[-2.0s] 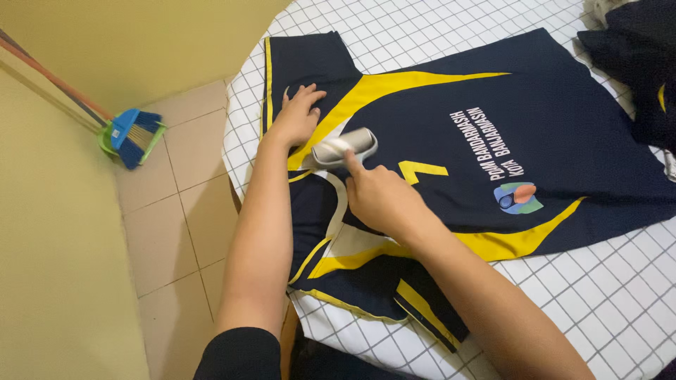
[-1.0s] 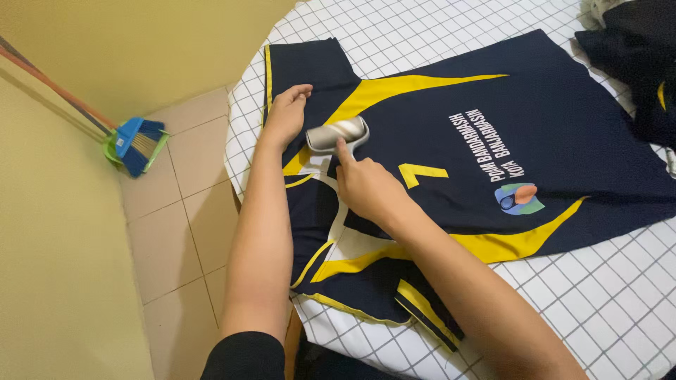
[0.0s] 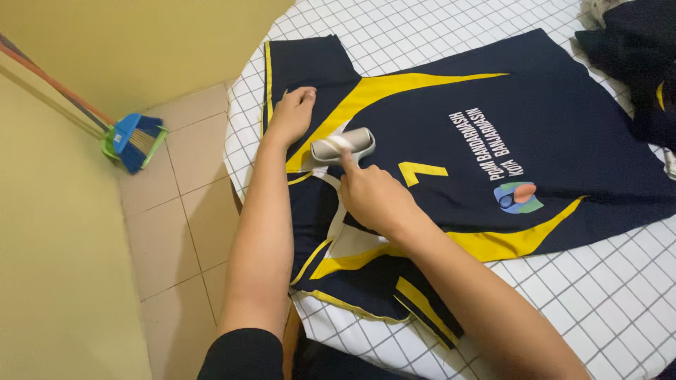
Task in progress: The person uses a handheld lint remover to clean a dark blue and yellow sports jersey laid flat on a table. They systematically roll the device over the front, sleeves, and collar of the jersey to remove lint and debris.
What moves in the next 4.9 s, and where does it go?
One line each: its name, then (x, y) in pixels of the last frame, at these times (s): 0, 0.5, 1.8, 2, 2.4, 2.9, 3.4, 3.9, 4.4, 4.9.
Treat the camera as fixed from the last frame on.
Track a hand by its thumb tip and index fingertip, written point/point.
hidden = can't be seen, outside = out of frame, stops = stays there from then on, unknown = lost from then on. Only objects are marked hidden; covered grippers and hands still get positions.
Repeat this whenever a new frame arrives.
grey lint roller: (344, 151) (351, 173) (334, 165) (325, 163) (304, 196) (303, 196) (301, 170) (299, 165) (298, 137) (299, 139)
left hand: (310, 92)/(313, 90) (321, 111)/(319, 97) (364, 215)/(328, 162) (336, 203)/(315, 165) (319, 238)/(299, 201) (314, 232)/(298, 205) (313, 202)/(295, 175) (309, 192)/(296, 166) (307, 160)/(295, 140) (308, 160)/(295, 141)
right hand: (344, 182)/(346, 149) (357, 199)/(356, 172) (345, 177)/(332, 166) (366, 161)/(355, 155) (361, 166)/(358, 144) (358, 176)/(352, 152) stops

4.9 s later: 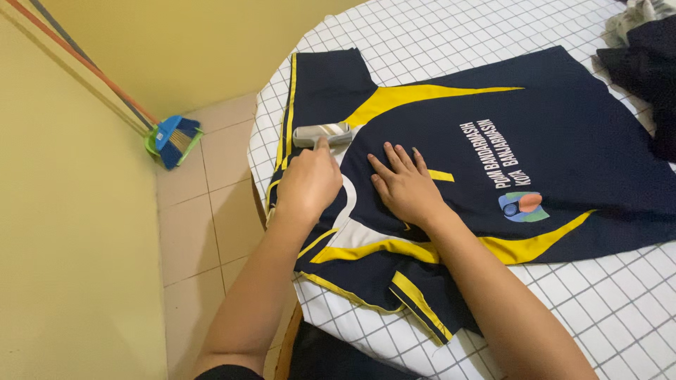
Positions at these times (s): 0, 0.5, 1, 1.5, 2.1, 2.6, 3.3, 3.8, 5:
grey lint roller: (322, 138) (322, 130) (323, 151) (323, 177) (322, 184) (309, 182) (305, 195) (305, 191) (303, 155)
left hand: (329, 158)/(319, 140) (329, 155)/(320, 136) (331, 178)/(320, 157) (328, 204)/(318, 182) (329, 215)/(318, 190) (309, 211)/(298, 186) (310, 229)/(297, 202) (310, 225)/(297, 197) (307, 182)/(299, 159)

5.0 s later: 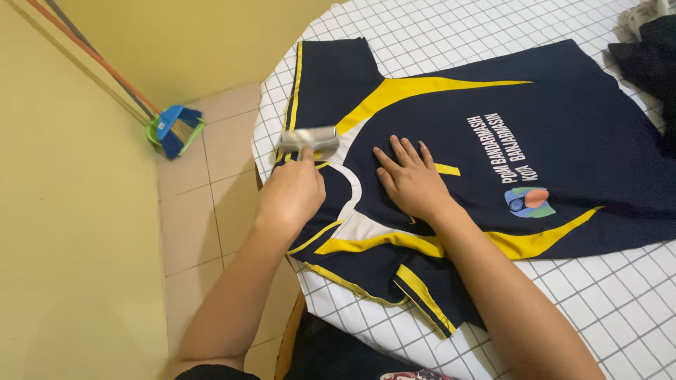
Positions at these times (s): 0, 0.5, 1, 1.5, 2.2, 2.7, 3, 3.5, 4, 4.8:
grey lint roller: (308, 145) (309, 134) (310, 122) (308, 125) (310, 149) (309, 158) (309, 170) (308, 175) (305, 191) (283, 186)
left hand: (312, 172)/(304, 148) (311, 155)/(304, 137) (312, 148)/(306, 125) (311, 147)/(304, 134) (312, 168)/(306, 154) (315, 185)/(307, 163) (316, 199)/(304, 176) (316, 204)/(303, 178) (306, 215)/(300, 198) (288, 212)/(279, 195)

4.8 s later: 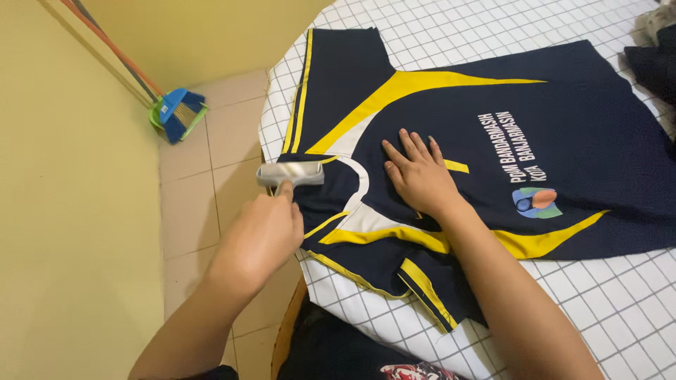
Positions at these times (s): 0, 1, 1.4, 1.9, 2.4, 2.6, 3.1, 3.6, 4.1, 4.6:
grey lint roller: (289, 178) (288, 166) (293, 147) (291, 181) (295, 167) (298, 138) (302, 137) (302, 128) (301, 119) (301, 139)
left hand: (294, 206)/(284, 187) (294, 198)/(283, 173) (298, 174)/(288, 150) (290, 203)/(284, 190) (289, 199)/(280, 176) (301, 168)/(289, 145) (307, 165)/(297, 143) (303, 149)/(297, 136) (302, 141)/(299, 126) (300, 156)/(296, 146)
right hand: (388, 167)/(386, 142) (388, 167)/(386, 143) (388, 167)/(386, 143) (360, 193)/(351, 162) (353, 234)/(343, 198) (351, 234)/(341, 198) (350, 234)/(344, 189) (375, 184)/(376, 151) (374, 187)/(376, 158) (373, 186)/(375, 158)

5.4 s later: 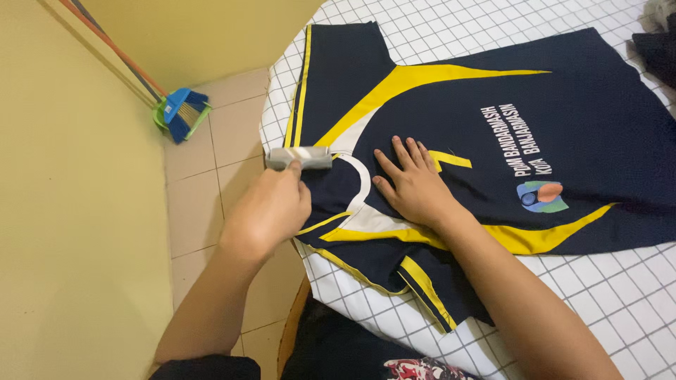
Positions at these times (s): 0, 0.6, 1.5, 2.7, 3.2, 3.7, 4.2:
grey lint roller: (299, 161) (298, 176) (296, 156) (300, 119) (424, 131) (506, 162) (495, 146)
left hand: (300, 183)/(295, 167) (299, 199)/(292, 184) (298, 180)/(293, 161) (303, 148)/(293, 125) (401, 170)/(389, 142) (455, 193)/(466, 163) (443, 184)/(438, 150)
right hand: (375, 180)/(377, 151) (375, 180)/(377, 151) (374, 181)/(376, 152) (374, 183)/(376, 153) (490, 114)/(489, 116) (536, 84)/(564, 50) (500, 93)/(510, 71)

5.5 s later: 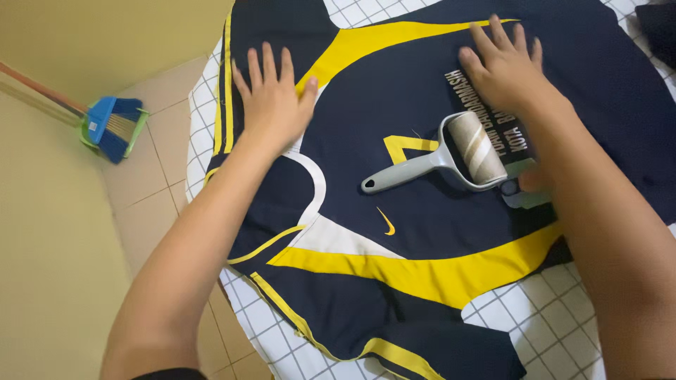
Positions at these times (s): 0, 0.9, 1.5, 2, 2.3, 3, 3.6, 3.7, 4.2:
dark blue and yellow jersey: (441, 127) (439, 117) (428, 104) (421, 98) (417, 102) (420, 109) (417, 121) (421, 117) (421, 117)
left hand: (312, 81)/(282, 49) (317, 94)/(290, 64) (316, 122)/(289, 85) (350, 181)/(327, 137) (410, 320)/(422, 261) (428, 329)/(431, 275) outside/(430, 348) outside/(426, 339) (388, 364)/(384, 301)
right hand: (467, 56)/(476, 25) (480, 78)/(492, 41) (481, 97)/(498, 63) (505, 114)/(514, 80) (534, 144)/(556, 100) (610, 124)/(614, 97) (633, 129)/(633, 109) (594, 139)/(605, 112) (443, 325)/(434, 269)

